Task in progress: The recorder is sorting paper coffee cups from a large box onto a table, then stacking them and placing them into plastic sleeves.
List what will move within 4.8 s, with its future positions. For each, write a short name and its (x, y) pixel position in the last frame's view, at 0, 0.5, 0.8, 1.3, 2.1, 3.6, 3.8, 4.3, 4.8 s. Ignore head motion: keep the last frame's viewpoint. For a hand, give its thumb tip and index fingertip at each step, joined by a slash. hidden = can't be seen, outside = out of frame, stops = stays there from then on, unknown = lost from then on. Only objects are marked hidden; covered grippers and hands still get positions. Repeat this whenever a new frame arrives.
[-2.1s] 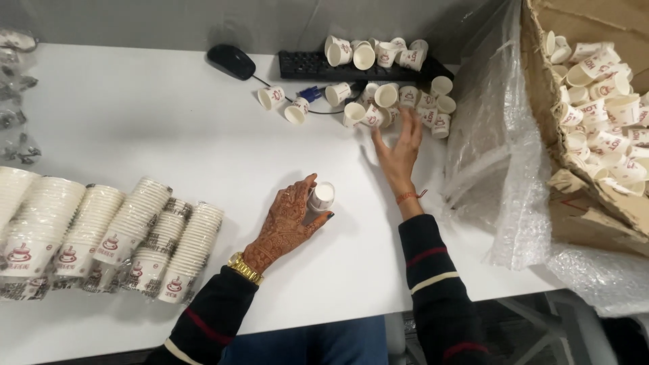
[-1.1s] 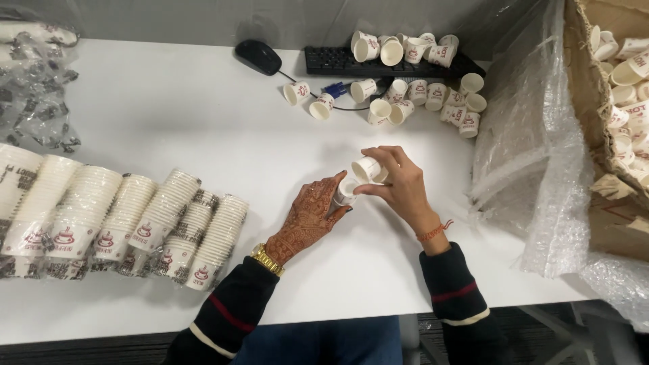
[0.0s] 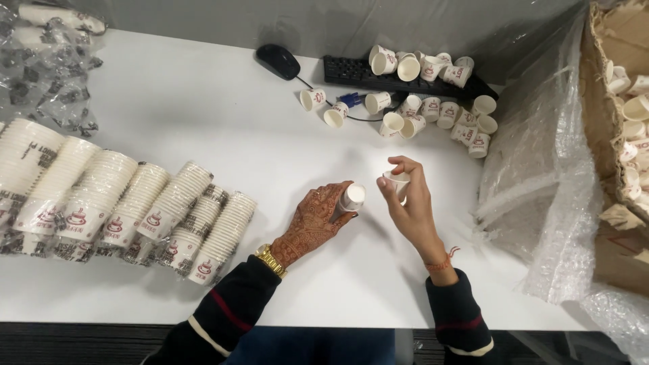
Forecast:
white paper cup with red print: (396, 184) (376, 199) (369, 196) (356, 195) (350, 195) hidden hidden hidden hidden
white paper cup with red print: (463, 134) (463, 134) (463, 134) (463, 134) (449, 138) (362, 197) (360, 199) (351, 197) (350, 198)
white paper cup with red print: (479, 145) (479, 145) (479, 145) (479, 145) (472, 141) (381, 202) (379, 202) (374, 199) (376, 189)
right hand: (379, 182)/(396, 172) (352, 214)/(364, 186) (349, 204)/(367, 179) (339, 207)/(352, 183) (431, 140)/(462, 128) (361, 213)/(354, 188) (355, 219)/(354, 188) (353, 217)/(354, 189) (376, 183)/(376, 170)

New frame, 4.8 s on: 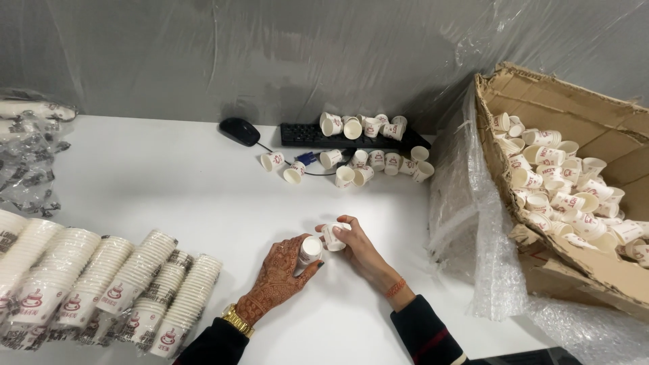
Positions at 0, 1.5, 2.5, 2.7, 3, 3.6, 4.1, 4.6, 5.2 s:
white paper cup with red print: (336, 236) (316, 248) stops
white paper cup with red print: (408, 166) (408, 166) hidden hidden hidden hidden (388, 174) (363, 187) (318, 206)
white paper cup with red print: (419, 154) (419, 154) (419, 154) (419, 160) hidden hidden hidden (376, 196) (331, 200)
left hand: (318, 268)/(309, 237) (322, 271)/(309, 233) (321, 271)/(310, 239) (322, 272)/(311, 240) (322, 272)/(311, 239) (323, 272)/(312, 239) (322, 273)/(312, 240) (291, 214)/(300, 210) (324, 217)/(319, 193)
right hand: (335, 231)/(336, 219) (358, 198)/(365, 191) (367, 181)/(393, 155) (370, 181)/(392, 163) (374, 175)/(401, 156) (375, 176)/(406, 153) (372, 177)/(397, 162) (353, 191)/(376, 179) (320, 224)/(332, 205)

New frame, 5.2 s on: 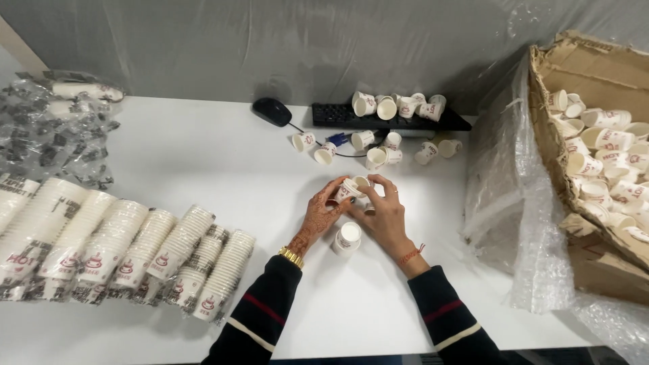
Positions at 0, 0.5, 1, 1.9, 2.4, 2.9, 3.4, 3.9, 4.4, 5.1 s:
stack of upside-down paper cups: (347, 238) (347, 238) (347, 238) (361, 218) stops
white paper cup with red print: (347, 190) (336, 184) (355, 222) (363, 218) hidden hidden hidden hidden hidden hidden
white paper cup with red print: hidden hidden (391, 174) (386, 190) (361, 213) (357, 217) (359, 223) (361, 225) (361, 225) hidden
white paper cup with red print: (369, 208) (384, 202) (399, 196) (395, 219) (386, 236) (387, 213) (376, 216) (367, 204) (371, 205) (373, 194)
left hand: (352, 202)/(348, 176) (341, 191)/(338, 178) (361, 231)/(357, 209) (371, 234)/(354, 192) (372, 235)/(358, 189) (371, 230)/(360, 203) (376, 244)/(366, 202) (352, 208)/(356, 190) (345, 197)/(346, 185) (372, 229)/(367, 202)
right hand: (347, 208)/(361, 190) (361, 197)/(361, 190) (400, 178)/(396, 181) (400, 188)/(389, 190) (378, 215)/(365, 214) (396, 194)/(381, 189) (381, 197)/(363, 194) (379, 193)/(362, 191) (370, 202)/(363, 190) (384, 201)/(374, 182)

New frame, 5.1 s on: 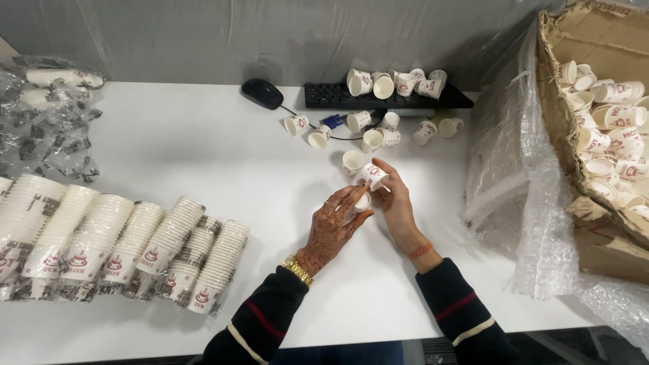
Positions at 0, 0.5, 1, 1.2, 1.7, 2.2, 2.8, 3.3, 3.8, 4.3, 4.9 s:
white paper cup with red print: (353, 161) (353, 161) (369, 166) (384, 171) (355, 199) (358, 206) (358, 206) hidden hidden hidden hidden
white paper cup with red print: (372, 175) (361, 196) (360, 198) (360, 198) hidden hidden hidden hidden hidden hidden hidden
white paper cup with red print: (372, 140) (372, 140) (372, 140) (372, 140) (372, 140) (381, 145) (351, 181) (354, 200) (357, 206) (358, 201) (349, 195)
left hand: (372, 213)/(365, 186) (369, 214)/(349, 175) (366, 213)/(349, 178) (363, 210)/(346, 177) (359, 210)/(353, 182) (343, 196)/(348, 177) (340, 184)/(338, 169) (358, 217)/(346, 193) (361, 220)/(354, 204) (367, 213)/(360, 198) (345, 210)/(336, 173)
right hand: (383, 183)/(372, 163) (354, 208)/(374, 181) (358, 178)/(367, 169) (375, 175)/(397, 164) (356, 217)/(343, 179) (377, 162)/(385, 145) (355, 194)/(359, 170) (372, 174)/(384, 152) (373, 177)/(378, 159) (364, 184)/(365, 173) (377, 169)/(386, 148)

